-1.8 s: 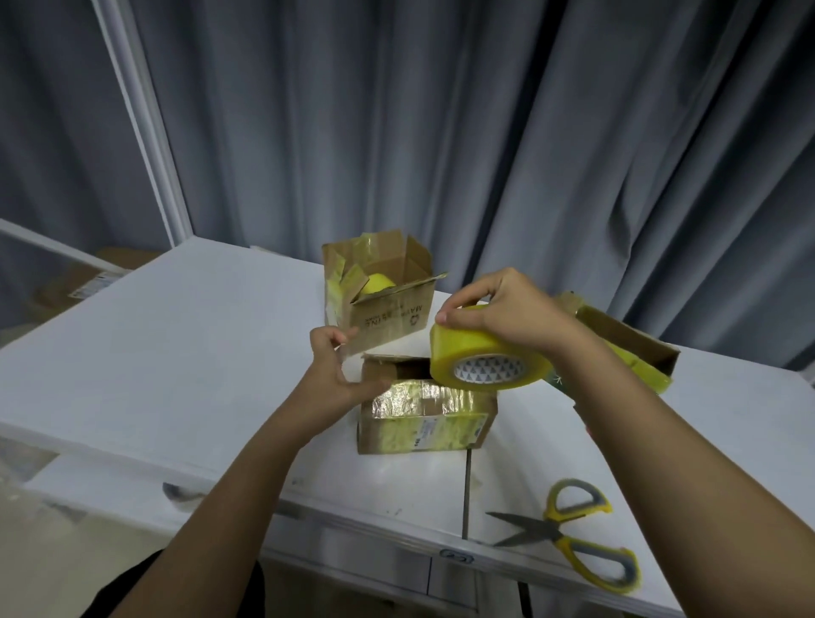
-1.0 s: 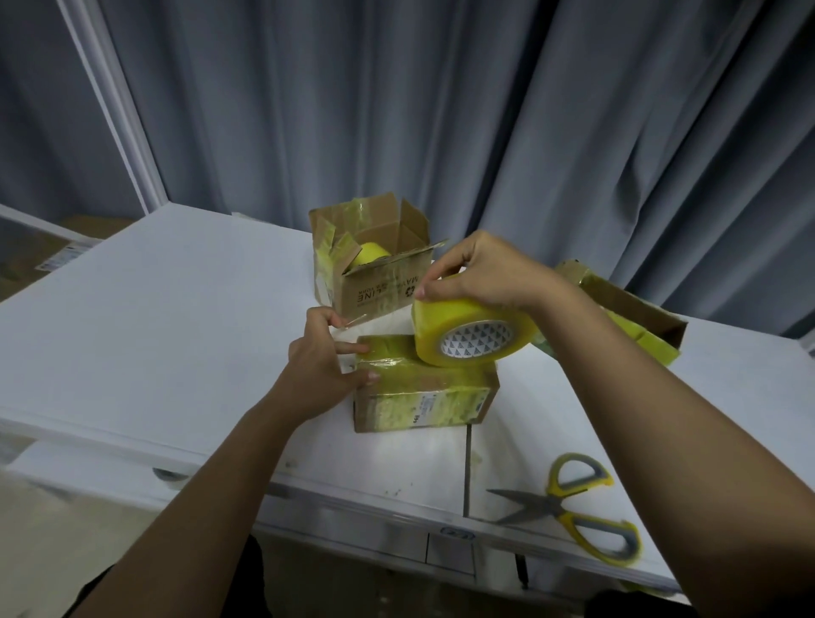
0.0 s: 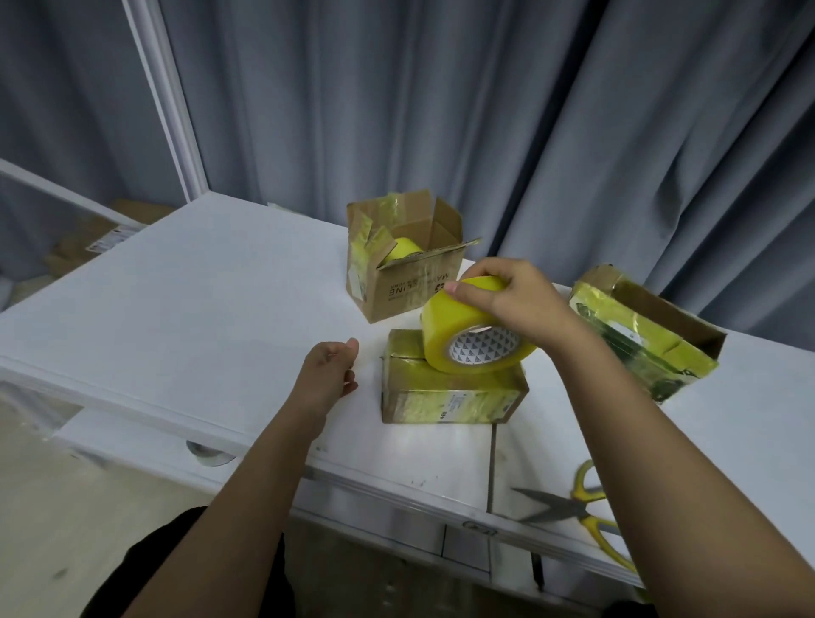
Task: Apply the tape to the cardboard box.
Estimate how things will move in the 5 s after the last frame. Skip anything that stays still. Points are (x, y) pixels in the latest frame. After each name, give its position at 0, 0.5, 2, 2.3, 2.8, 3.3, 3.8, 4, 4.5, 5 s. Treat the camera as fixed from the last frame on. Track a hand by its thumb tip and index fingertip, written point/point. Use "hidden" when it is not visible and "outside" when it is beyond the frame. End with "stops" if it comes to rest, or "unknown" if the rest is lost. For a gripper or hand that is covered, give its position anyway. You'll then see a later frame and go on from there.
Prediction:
yellow tape roll: (476, 329) (478, 330) (478, 331) (478, 329) (595, 365) (576, 384) stops
small closed cardboard box with yellow tape: (452, 381) (452, 381) (456, 382) (458, 379) (460, 376) (464, 377) (466, 376) (470, 374) (454, 374) (462, 373)
left hand: (351, 337)/(347, 357) (372, 346)/(368, 363) (451, 398)/(433, 313) (450, 393)/(433, 315) (441, 398)/(427, 318) (439, 398)/(441, 319) (448, 401)/(451, 328) (492, 407)/(442, 330) (491, 351)/(454, 322) (521, 378)/(501, 331)
right hand: (445, 282)/(456, 288) (449, 280)/(459, 285) (476, 266)/(468, 279) (506, 281)/(485, 292) (534, 324)/(573, 337) (521, 347)/(558, 356) (512, 350)/(554, 349) stops

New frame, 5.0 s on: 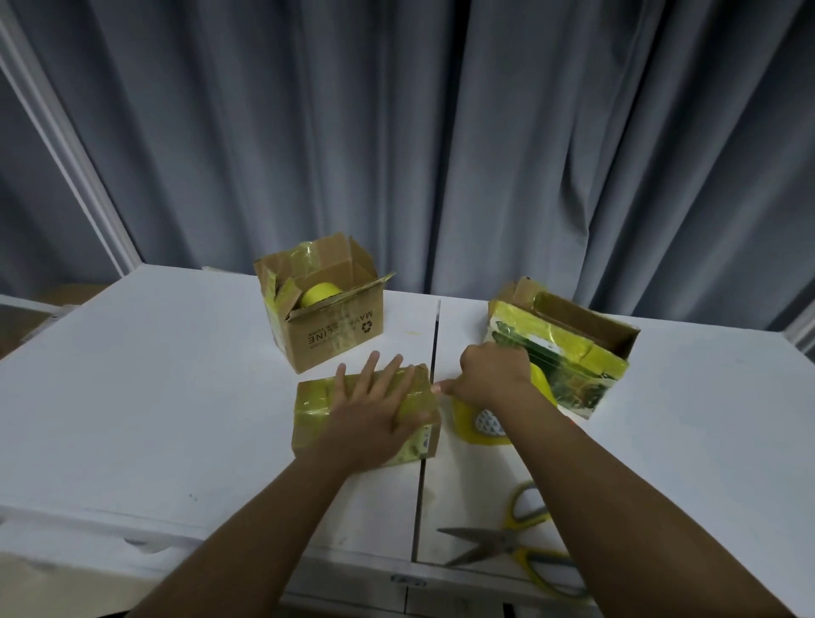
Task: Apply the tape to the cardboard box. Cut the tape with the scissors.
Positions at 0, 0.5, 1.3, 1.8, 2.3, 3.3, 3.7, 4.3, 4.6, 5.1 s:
yellow tape roll: (497, 409) (496, 408) (481, 407) (469, 404) (475, 457) (326, 496) (330, 489) (318, 492) stops
small closed cardboard box with yellow tape: (367, 415) (355, 416) (319, 417) (304, 411) (395, 362) (404, 371) (404, 369) (406, 381) stops
yellow and gray scissors: (512, 542) (512, 542) (512, 542) (512, 542) (512, 542) (512, 542) (512, 542) (508, 545) (510, 545) (449, 507)
left hand: (429, 411)/(415, 363) (414, 432)/(410, 369) (382, 423)/(367, 371) (362, 418)/(355, 373) (371, 381)/(410, 361) (322, 436)/(338, 464) (328, 428)/(330, 468) (314, 432)/(317, 452) (312, 432)/(314, 457) (307, 434)/(316, 454)
right hand: (430, 381)/(471, 372) (478, 374)/(477, 369) (457, 371)/(461, 354) (438, 380)/(481, 361) (481, 421)/(472, 428) (403, 415)/(385, 375) (395, 414)/(386, 369) (525, 561)/(516, 523) (527, 550)/(525, 526) (443, 522)/(468, 529)

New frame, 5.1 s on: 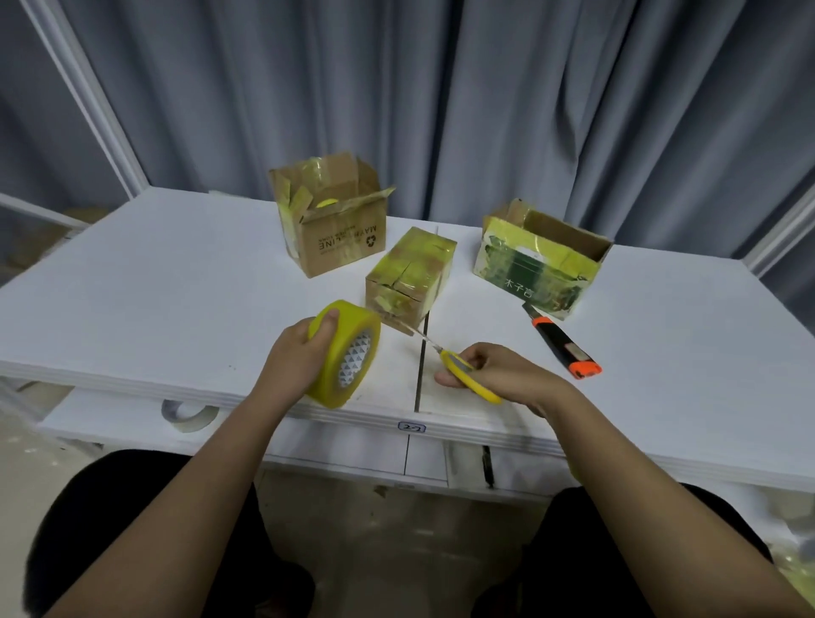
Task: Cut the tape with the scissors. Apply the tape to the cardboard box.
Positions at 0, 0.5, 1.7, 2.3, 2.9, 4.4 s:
yellow and gray scissors: (446, 356) (418, 336) (417, 353) (415, 352) (415, 352) (486, 359)
left hand: (330, 306)/(335, 329) (321, 314)/(328, 328) stops
right hand: (440, 370)/(459, 377) (405, 342)/(424, 366) (431, 355)/(449, 358) (376, 285)/(365, 271) (381, 329)/(366, 268) (515, 377)/(503, 355)

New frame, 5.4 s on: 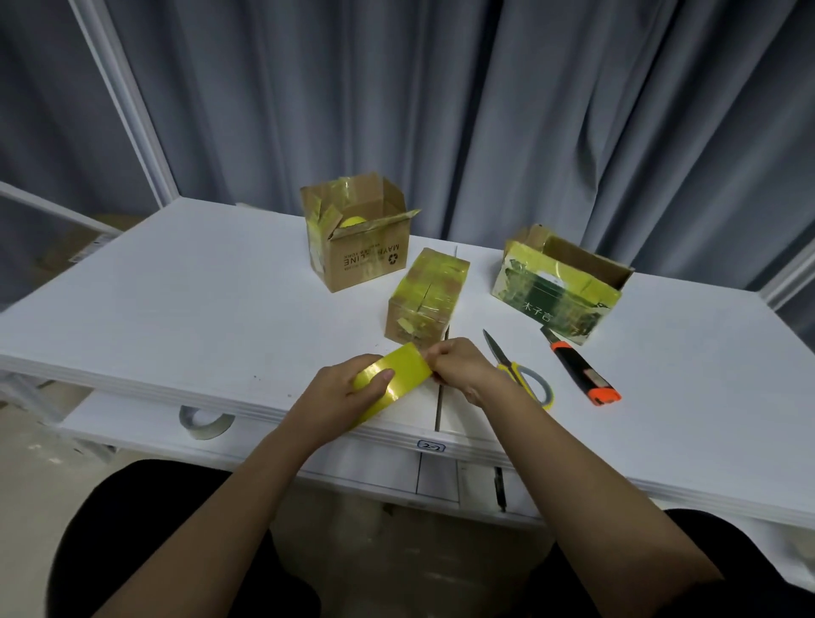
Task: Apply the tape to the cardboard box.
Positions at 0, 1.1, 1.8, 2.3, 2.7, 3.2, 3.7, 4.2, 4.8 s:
yellow tape roll: (391, 380) (380, 374) (340, 289) (355, 258) (342, 275) (337, 274) (344, 305) (337, 315) (334, 319)
small closed cardboard box with yellow tape: (428, 299) (428, 299) (428, 299) (419, 301) (413, 314) stops
left hand: (387, 370)/(391, 368) (374, 405)/(361, 366) (346, 294)/(342, 264) (358, 268)/(342, 250) (346, 284)/(333, 262) (353, 282)/(337, 246) (365, 313)/(366, 272) (378, 274)/(356, 290) (394, 283)/(351, 299)
right hand: (421, 360)/(416, 369) (444, 349)/(426, 349) (458, 278)/(454, 280) (444, 246)/(443, 249) (417, 264)/(418, 271) (441, 241)/(444, 253) (488, 273)/(492, 288) (474, 292)/(476, 306) (471, 299)/(473, 310)

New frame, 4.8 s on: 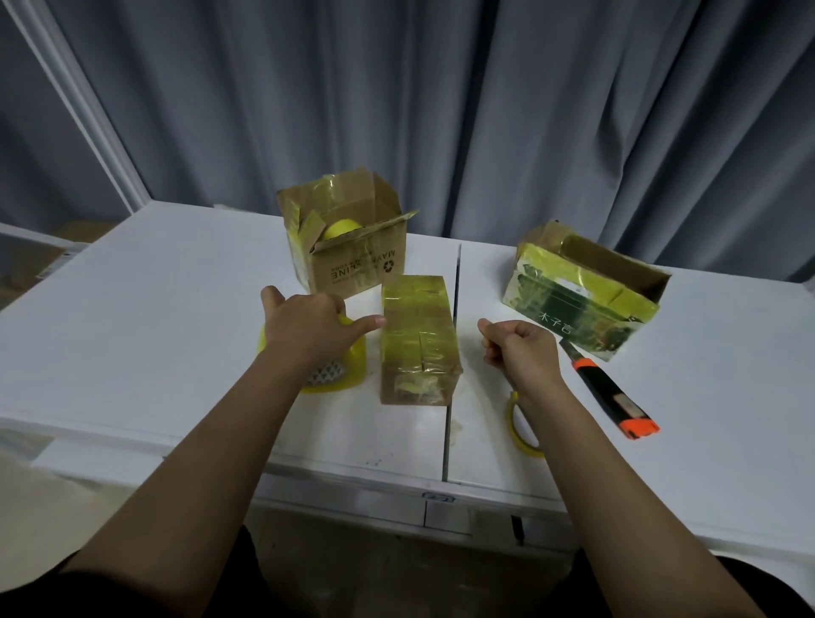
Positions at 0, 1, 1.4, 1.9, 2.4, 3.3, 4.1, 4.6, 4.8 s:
yellow tape roll: (318, 357) (323, 359) (323, 359) (324, 360) (324, 361) (423, 396) (418, 346) (361, 313) (381, 326)
small closed cardboard box with yellow tape: (420, 339) (420, 339) (420, 339) (415, 341) (400, 330) (365, 317) (343, 415) (349, 386) (353, 380)
left hand: (387, 313)/(339, 326) (397, 323)/(346, 327) (396, 323)/(348, 324) (396, 323)/(348, 326) (382, 307)/(343, 322) (367, 337)/(368, 354) (383, 384)/(374, 342) (368, 412)/(317, 327) (359, 393)/(313, 324)
right hand: (481, 322)/(483, 336) (483, 334)/(484, 350) (478, 350)/(487, 347) (444, 339)/(436, 317) (437, 326)/(426, 328) (456, 348)/(434, 377) (389, 314)/(412, 262) (349, 295)/(363, 236) (362, 293)/(372, 243)

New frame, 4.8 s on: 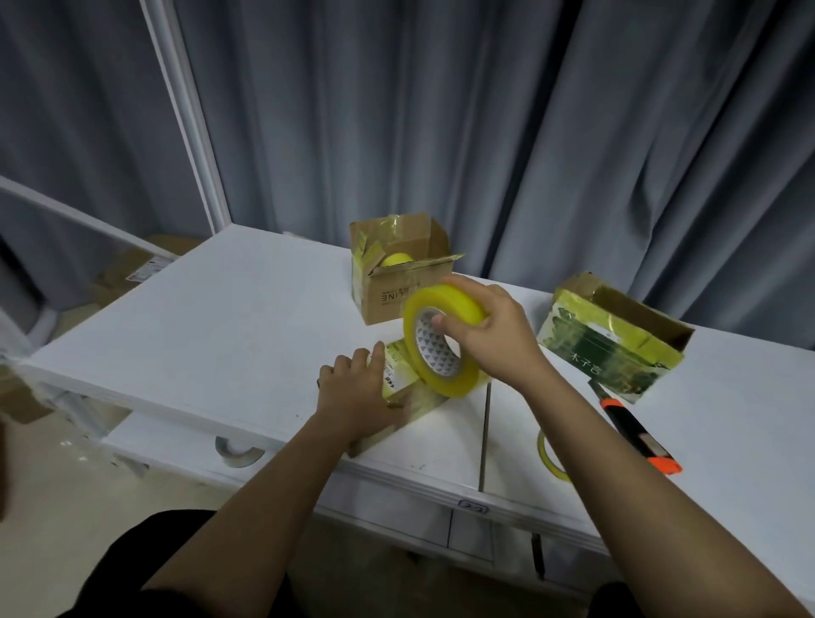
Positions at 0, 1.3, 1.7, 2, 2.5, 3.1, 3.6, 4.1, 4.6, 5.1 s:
yellow tape roll: (444, 340) (466, 426) (463, 354) (417, 317) (465, 388) (466, 413) (470, 415) (482, 395) (442, 319) (507, 393)
small closed cardboard box with yellow tape: (400, 392) (386, 392) (392, 391) (396, 389) (391, 383) (389, 385) (389, 383) (391, 388) (412, 392) (413, 383)
left hand: (410, 400)/(376, 337) (426, 400)/(441, 346) (422, 361)/(397, 352) (419, 396)/(370, 338) (416, 394)/(374, 332) (422, 404)/(423, 331) (419, 401)/(437, 343) (431, 388)/(427, 349) (436, 410)/(397, 336) (432, 397)/(398, 331)
right hand: (433, 312)/(443, 274) (461, 420)/(469, 368) (449, 333)/(472, 309) (413, 317)/(426, 264) (465, 376)/(458, 323) (467, 406)/(462, 354) (466, 422)/(477, 365) (481, 401)/(513, 345) (436, 322)/(455, 259) (502, 377)/(493, 327)

